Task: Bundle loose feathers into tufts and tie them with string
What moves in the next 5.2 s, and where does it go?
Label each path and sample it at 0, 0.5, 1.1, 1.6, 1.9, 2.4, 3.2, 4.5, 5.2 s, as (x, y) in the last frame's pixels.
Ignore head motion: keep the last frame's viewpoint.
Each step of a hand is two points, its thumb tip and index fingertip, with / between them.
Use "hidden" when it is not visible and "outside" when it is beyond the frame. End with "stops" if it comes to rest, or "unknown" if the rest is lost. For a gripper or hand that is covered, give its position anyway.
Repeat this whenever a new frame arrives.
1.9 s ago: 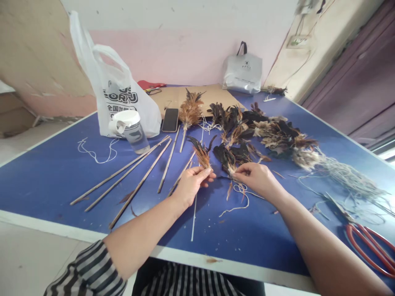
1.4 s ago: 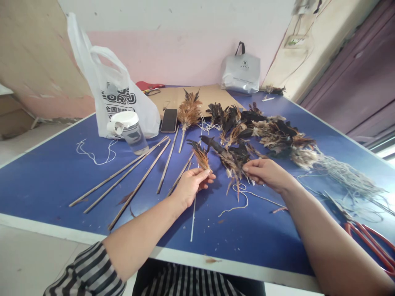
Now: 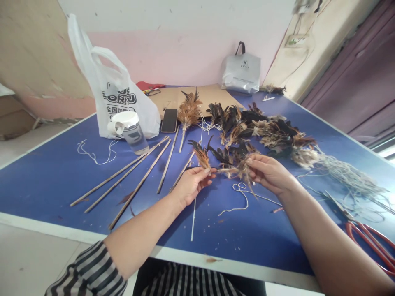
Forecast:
brown and black feather tuft: (202, 157) (207, 157) (206, 159) (203, 151) (214, 163) (214, 166) (215, 166) (207, 161) (207, 159)
clump of loose dark feathers: (235, 164) (224, 166) (221, 169) (222, 159) stops
left hand: (212, 170)/(213, 171) (215, 173)/(217, 174) (214, 174)/(213, 174) (212, 169)/(214, 172) (220, 179)/(219, 185) (221, 181)/(220, 185) (221, 182)/(218, 187) (216, 173)/(216, 174) (217, 174)/(216, 176)
right hand: (246, 161)/(250, 166) (224, 171)/(227, 176) (229, 171)/(227, 166) (241, 163)/(242, 162) (224, 174)/(223, 172) (221, 175)/(221, 173) (222, 176)/(225, 178) (222, 169)/(225, 175) (218, 174)/(221, 182)

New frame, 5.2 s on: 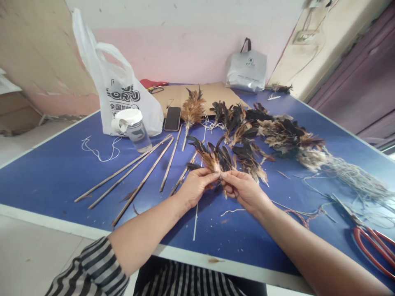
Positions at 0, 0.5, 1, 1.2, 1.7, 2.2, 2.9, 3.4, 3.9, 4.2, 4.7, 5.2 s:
brown and black feather tuft: (210, 159) (212, 159) (220, 162) (220, 162) (219, 162) (202, 153) (204, 155) (208, 160) (209, 160) (208, 158) stops
left hand: (221, 174)/(220, 176) (221, 176)/(222, 178) (226, 183)/(226, 186) (227, 185)/(228, 188) (224, 179)/(225, 183) (212, 167)/(213, 168) (214, 170)/(215, 170) (218, 172)/(221, 173) stops
right hand: (223, 174)/(225, 182) (221, 178)/(226, 177) (224, 176)/(227, 177) (224, 177)/(227, 178) (229, 170)/(228, 172) (232, 182)/(232, 185) (244, 160)/(246, 163) (225, 171)/(226, 174) (217, 178)/(218, 179) (221, 173)/(222, 177) (220, 174)/(222, 177) (223, 175)/(220, 176)

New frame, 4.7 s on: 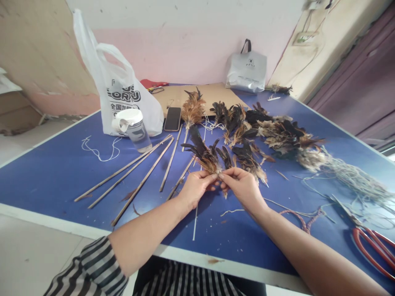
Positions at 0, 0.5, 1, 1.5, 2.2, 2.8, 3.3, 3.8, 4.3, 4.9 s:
brown and black feather tuft: (207, 158) (207, 155) (219, 158) (223, 158) (227, 158) (233, 156) (234, 156) (232, 155) (214, 150) (215, 153)
left hand: (221, 175)/(220, 177) (219, 174)/(219, 175) (225, 180)/(225, 184) (226, 183)/(225, 187) (226, 181)/(227, 185) (229, 186)/(230, 192) (227, 184)/(230, 188) (226, 182)/(226, 193) (219, 173)/(221, 177) (221, 174)/(223, 177)
right hand: (220, 174)/(222, 177) (223, 175)/(220, 176) (229, 168)/(230, 172) (228, 169)/(233, 177) (230, 174)/(229, 174) (224, 177)/(231, 186) (224, 176)/(231, 184) (224, 176)/(228, 186) (222, 178)/(227, 161) (232, 177)/(232, 159)

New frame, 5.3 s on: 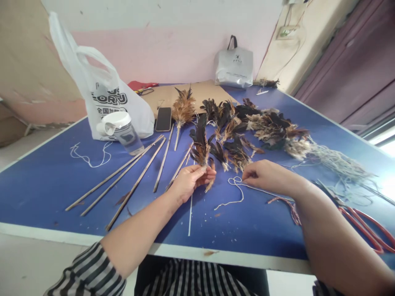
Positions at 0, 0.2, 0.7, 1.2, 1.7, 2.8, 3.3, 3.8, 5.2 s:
brown and black feather tuft: (201, 147) (204, 147) (206, 149) (208, 150) (207, 149) (207, 149) (223, 152) (217, 149) (212, 153)
short white string: (237, 193) (238, 192) (322, 167) hidden hidden hidden hidden hidden hidden
thin pink string: hidden hidden hidden (305, 206) (302, 209) (237, 177) (230, 181) (249, 190) (214, 174)
left hand: (208, 167)/(212, 171) (210, 170)/(213, 173) (211, 172)/(214, 174) (212, 173)/(215, 175) (213, 173)/(215, 175) (212, 173)/(216, 176) (218, 178)/(220, 184) (215, 174)/(216, 180) (212, 174)/(215, 179)
right hand: (250, 181)/(248, 185) (244, 185)/(243, 184) (342, 169)/(343, 174) (310, 187)/(305, 188) (313, 202)/(313, 206) (236, 172)/(232, 167) (234, 181)/(232, 182) unknown

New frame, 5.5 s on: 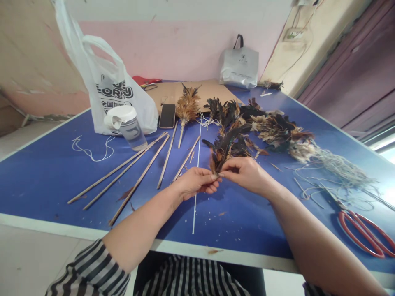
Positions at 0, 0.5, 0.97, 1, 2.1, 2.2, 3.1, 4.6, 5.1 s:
brown and black feather tuft: (223, 152) (233, 156) (245, 156) (238, 146) (239, 152) (225, 141) (209, 148) (213, 172) (215, 172)
thin pink string: (218, 175) (220, 174) (222, 173) (221, 170) (223, 175) (216, 165) (210, 167) (214, 171) (218, 171)
left hand: (221, 177)/(221, 182) (217, 182)/(213, 189) (223, 176)/(222, 184) (221, 173)/(220, 180) (221, 177)/(221, 184) (215, 168)/(218, 173) (209, 165)/(212, 164) (218, 172)/(213, 174) (217, 173)/(217, 175)

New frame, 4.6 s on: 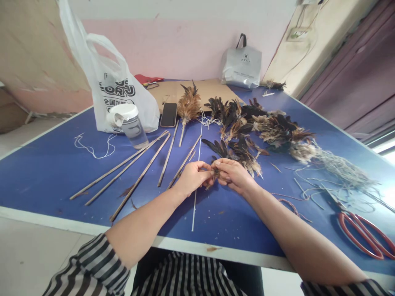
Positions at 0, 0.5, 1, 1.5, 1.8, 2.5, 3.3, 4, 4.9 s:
brown and black feather tuft: (214, 171) (215, 171) (216, 171) (216, 169) (215, 167) (215, 162) stops
right hand: (215, 162)/(216, 167) (219, 158)/(215, 167) (225, 173)/(216, 168) (225, 172)/(217, 166) (223, 173)/(215, 165) (220, 179)/(219, 177) (219, 175)/(218, 178) (221, 173)/(216, 173) (219, 179)/(219, 174)

